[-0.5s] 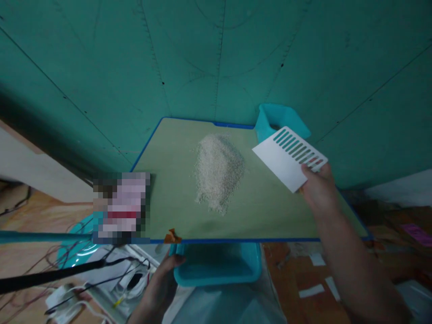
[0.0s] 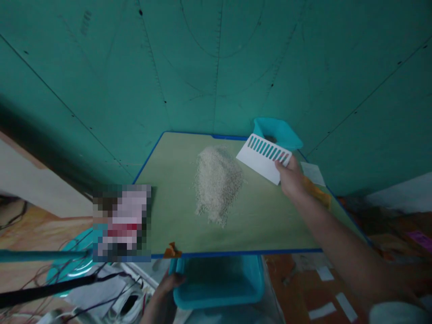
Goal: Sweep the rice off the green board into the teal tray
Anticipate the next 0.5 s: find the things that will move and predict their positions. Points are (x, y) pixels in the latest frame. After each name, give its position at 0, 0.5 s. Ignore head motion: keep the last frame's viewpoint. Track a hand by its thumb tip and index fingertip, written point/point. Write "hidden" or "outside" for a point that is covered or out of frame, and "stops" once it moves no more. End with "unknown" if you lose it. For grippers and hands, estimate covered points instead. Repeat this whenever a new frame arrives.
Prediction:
white slotted plastic scraper: (263, 158) (266, 171)
right hand: (274, 160)/(279, 155) (276, 172)/(280, 167)

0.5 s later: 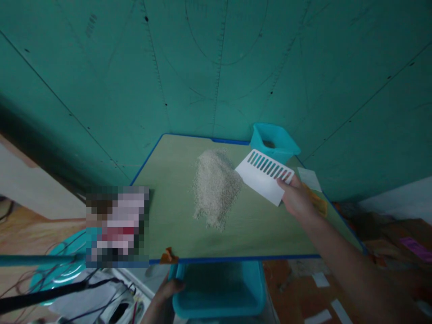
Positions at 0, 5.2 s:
white slotted plastic scraper: (265, 176) (302, 224)
right hand: (275, 178)/(278, 172) (315, 228)/(320, 224)

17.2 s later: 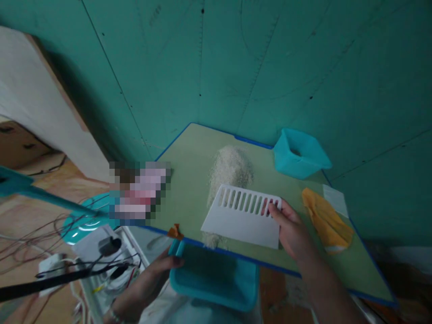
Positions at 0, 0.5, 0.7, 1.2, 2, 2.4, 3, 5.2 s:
white slotted plastic scraper: (244, 216) (243, 226) (243, 226) (244, 218) (232, 215) (233, 217) (230, 216) (224, 227)
teal plastic tray: (215, 274) (213, 280) (213, 277) (209, 275) (207, 277) (205, 276) (205, 278) (209, 279)
right hand: (268, 203)/(265, 206) (268, 212)/(265, 209) (267, 212)/(264, 210) (268, 206)/(269, 205) (257, 203)/(256, 203) (258, 204)/(258, 206) (256, 203)/(256, 206) (249, 210)/(249, 217)

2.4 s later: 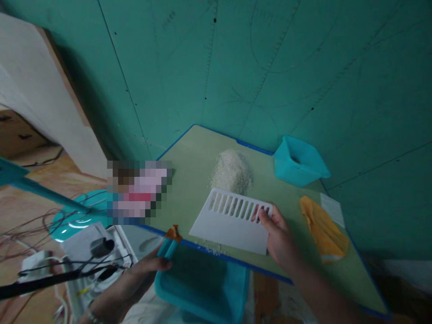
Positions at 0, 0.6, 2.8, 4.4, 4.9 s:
white slotted plastic scraper: (234, 221) (230, 219) (224, 230) (232, 206) (234, 216)
right hand: (259, 209)/(259, 211) (257, 208)/(257, 210) (250, 214)/(249, 221) (256, 197)/(254, 201) (256, 200)/(254, 201)

